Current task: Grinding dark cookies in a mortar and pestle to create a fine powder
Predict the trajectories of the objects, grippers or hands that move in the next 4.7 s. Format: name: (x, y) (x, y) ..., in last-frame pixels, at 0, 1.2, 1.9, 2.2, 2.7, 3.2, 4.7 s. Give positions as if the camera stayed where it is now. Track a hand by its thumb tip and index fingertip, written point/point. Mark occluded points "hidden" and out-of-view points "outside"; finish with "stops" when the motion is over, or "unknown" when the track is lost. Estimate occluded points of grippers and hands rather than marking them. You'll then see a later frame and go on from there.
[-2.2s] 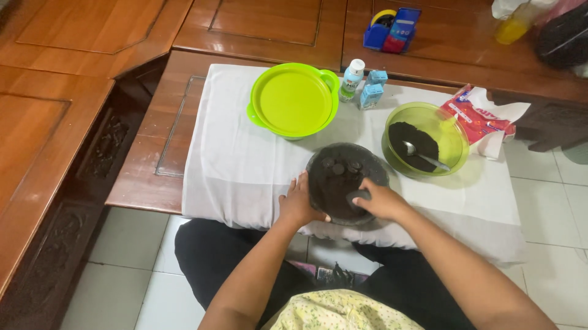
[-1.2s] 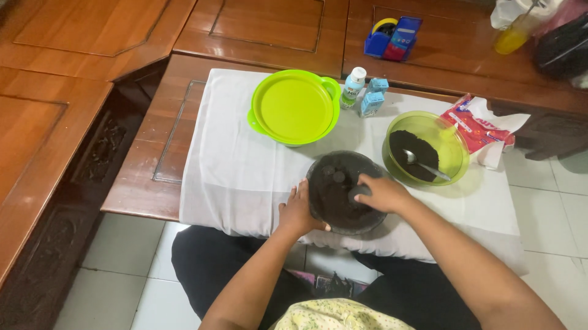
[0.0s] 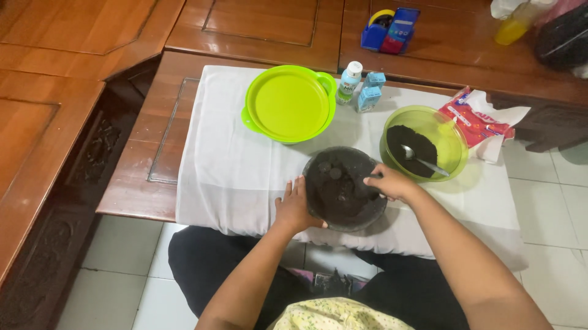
dark gray stone pestle: (371, 184) (366, 195) (349, 190) (326, 182) (344, 185) (332, 193) (327, 197)
right hand: (368, 181)/(374, 179) (363, 197)/(369, 191) (349, 192)/(354, 183) (324, 186)/(329, 175) (343, 188)/(347, 177) (327, 200)/(332, 185) (326, 206)/(322, 190)

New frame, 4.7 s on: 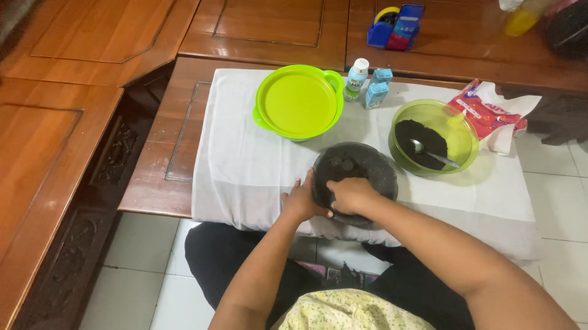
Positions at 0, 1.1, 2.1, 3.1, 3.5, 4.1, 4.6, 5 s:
dark gray stone pestle: (336, 193) (360, 189) (357, 187) (338, 184) (340, 178) (335, 195) (353, 206) (377, 177)
right hand: (336, 203)/(332, 187) (358, 196)/(363, 179) (355, 192)/(359, 181) (338, 188)/(342, 176) (339, 182)/(345, 173) (336, 202)/(333, 186) (354, 214)/(355, 197) (370, 179)/(379, 172)

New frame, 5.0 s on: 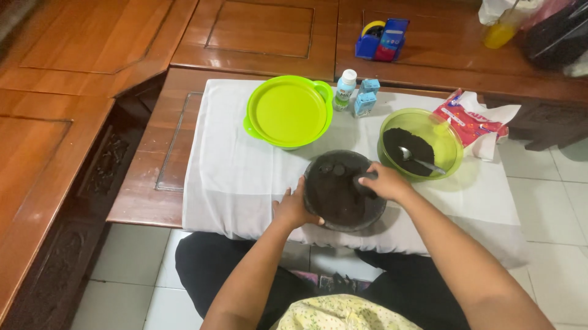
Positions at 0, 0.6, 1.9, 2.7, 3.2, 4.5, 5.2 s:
dark gray stone pestle: (367, 181) (343, 187) (365, 199) (366, 165) (351, 202) (349, 192) (349, 183)
right hand: (360, 183)/(368, 176) (338, 190)/(345, 183) (366, 205)/(367, 193) (358, 165)/(365, 160) (348, 209)/(349, 194) (349, 201)/(355, 186) (346, 187)/(353, 178)

